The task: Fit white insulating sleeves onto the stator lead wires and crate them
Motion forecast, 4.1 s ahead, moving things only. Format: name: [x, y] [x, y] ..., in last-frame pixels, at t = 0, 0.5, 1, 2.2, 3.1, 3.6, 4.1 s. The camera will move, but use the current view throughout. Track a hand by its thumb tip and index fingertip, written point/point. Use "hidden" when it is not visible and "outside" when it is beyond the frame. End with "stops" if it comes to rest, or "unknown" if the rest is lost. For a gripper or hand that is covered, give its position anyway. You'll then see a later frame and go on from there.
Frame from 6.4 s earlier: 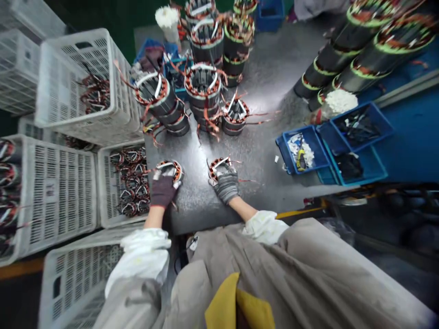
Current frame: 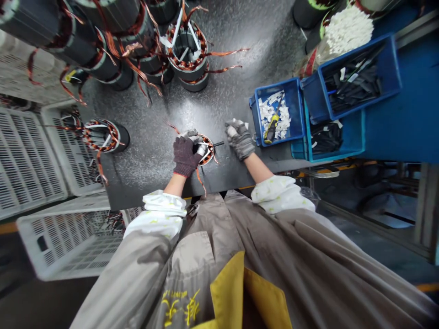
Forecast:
stator with copper windings: [201, 150] [169, 154] [150, 146] stops
stator with copper windings: [188, 51] [188, 51] [193, 85] [211, 138] [210, 136] [215, 135] [215, 136]
left hand: [202, 147]/[200, 140] [168, 149]/[168, 145] [171, 137]/[173, 126] [207, 129]/[205, 125] [203, 125]/[202, 121] [208, 125]/[205, 125] [204, 127]/[203, 123]
right hand: [223, 128]/[221, 126] [168, 99]/[163, 104] [184, 110]/[184, 110] [227, 129]/[221, 126] unknown

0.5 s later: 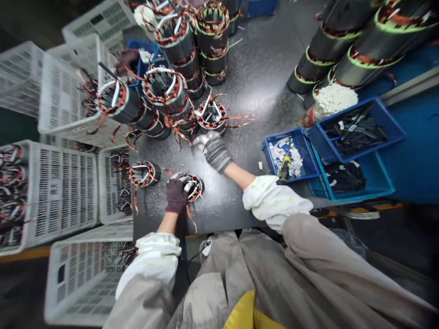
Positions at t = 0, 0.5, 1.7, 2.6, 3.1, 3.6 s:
stator with copper windings: [191, 187] [177, 180] stops
stator with copper windings: [211, 115] [216, 136] [229, 175] [228, 174] [233, 173] [233, 174]
left hand: [191, 183]/[191, 179] [196, 175]/[198, 165] [225, 167]/[223, 163] stops
right hand: [196, 145]/[191, 148] [208, 153]/[207, 152] [243, 167]/[238, 164] unknown

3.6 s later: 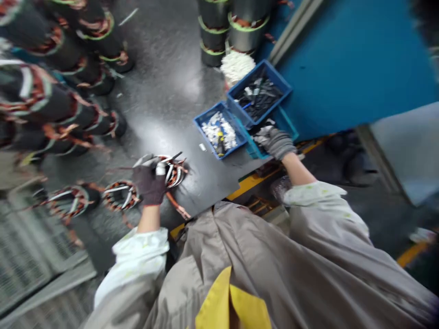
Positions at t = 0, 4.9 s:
left hand: [159, 167]/[159, 163] [158, 178]/[147, 177]
right hand: [260, 137]/[259, 134] [171, 186]/[177, 179]

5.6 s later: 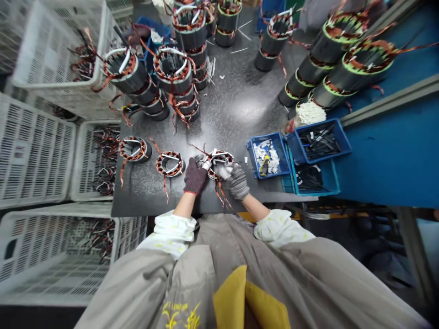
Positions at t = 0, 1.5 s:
stator with copper windings: [219, 165] [187, 141]
left hand: [208, 162]/[200, 158] [196, 151]/[193, 143]

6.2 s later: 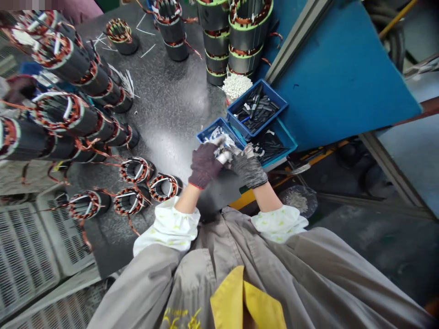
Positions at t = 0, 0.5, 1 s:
left hand: [226, 152]/[222, 141] [215, 162]/[221, 152] [196, 187]/[194, 178]

